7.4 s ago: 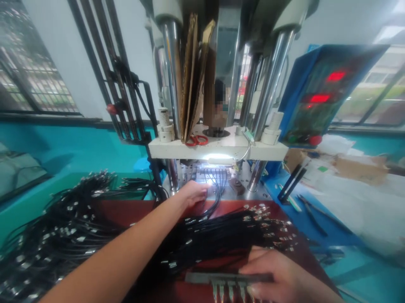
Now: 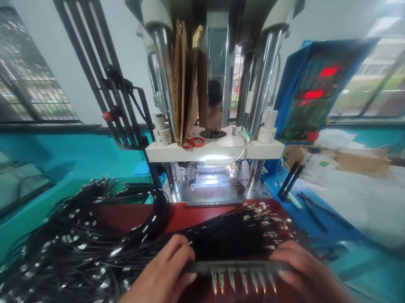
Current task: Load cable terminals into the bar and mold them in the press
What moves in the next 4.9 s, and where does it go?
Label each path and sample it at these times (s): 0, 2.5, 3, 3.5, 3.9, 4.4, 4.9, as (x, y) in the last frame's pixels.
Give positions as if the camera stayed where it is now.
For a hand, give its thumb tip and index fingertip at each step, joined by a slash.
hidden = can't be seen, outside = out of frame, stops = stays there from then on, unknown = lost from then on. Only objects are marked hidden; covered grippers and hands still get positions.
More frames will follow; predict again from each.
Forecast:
grey metal terminal bar: (237, 267) hidden (213, 172) (210, 172) stops
small bunch of black cables with metal terminals: (242, 288) (216, 194) (217, 197) (218, 190) stops
left hand: (192, 273)/(198, 266) (212, 210)/(211, 211) (207, 184)/(210, 178) (218, 205)/(217, 192) (218, 208)/(220, 198) stops

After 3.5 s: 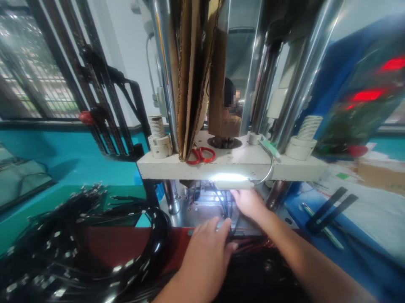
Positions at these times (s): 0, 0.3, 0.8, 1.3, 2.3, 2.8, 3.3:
small bunch of black cables with metal terminals: (229, 215) (229, 219) (229, 220) (228, 218) (226, 232) stops
left hand: (231, 244)/(230, 222) (232, 248)/(233, 230) (231, 247)/(234, 234) (229, 248)/(231, 234) (207, 197)/(217, 187) (206, 197)/(217, 187) (211, 195)/(220, 189)

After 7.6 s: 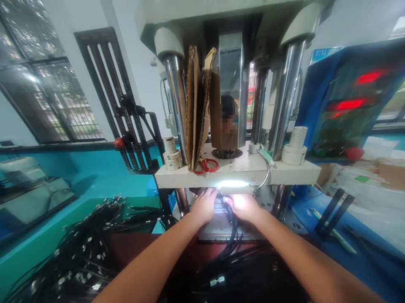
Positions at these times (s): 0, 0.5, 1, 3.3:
grey metal terminal bar: (221, 197) (220, 199) (219, 199) (229, 198)
left hand: (210, 202)/(218, 192) (211, 202)/(219, 194) (209, 203)/(218, 191) (226, 196)/(226, 191)
right hand: (226, 198)/(226, 195) (221, 197)/(225, 195) (216, 198)/(222, 193) (230, 198)/(231, 193)

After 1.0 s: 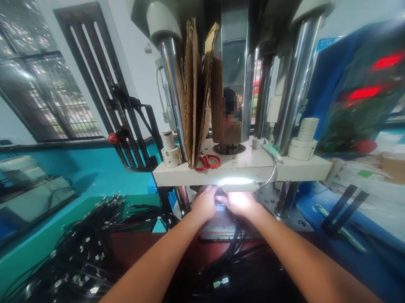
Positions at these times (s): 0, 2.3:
grey metal terminal bar: (221, 196) (232, 195)
left hand: (211, 201)/(221, 188) (229, 193)/(229, 187)
right hand: (218, 195)/(224, 190) (233, 195)/(234, 190)

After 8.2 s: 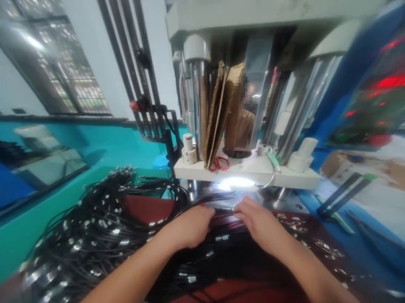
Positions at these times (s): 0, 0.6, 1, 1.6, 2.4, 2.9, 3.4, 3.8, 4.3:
thick bundle of black cables with metal terminals: (227, 233) (226, 232) (225, 233) (224, 233) (225, 243) (226, 248) (235, 231) (241, 243) (255, 254)
left hand: (208, 228)/(212, 225) (211, 228)/(218, 218) (206, 248)/(210, 233) (203, 234)/(205, 234) (204, 266)/(210, 248) (202, 269)/(213, 257) (202, 243)/(210, 238) outside/(301, 272) (323, 294)/(300, 271)
right hand: (240, 213)/(235, 216) (239, 215)/(240, 221) (241, 221)/(234, 220) (236, 235)/(233, 220) (243, 243)/(242, 239) (250, 270)/(241, 250) (300, 217)/(288, 208) (320, 248)/(295, 228) unknown

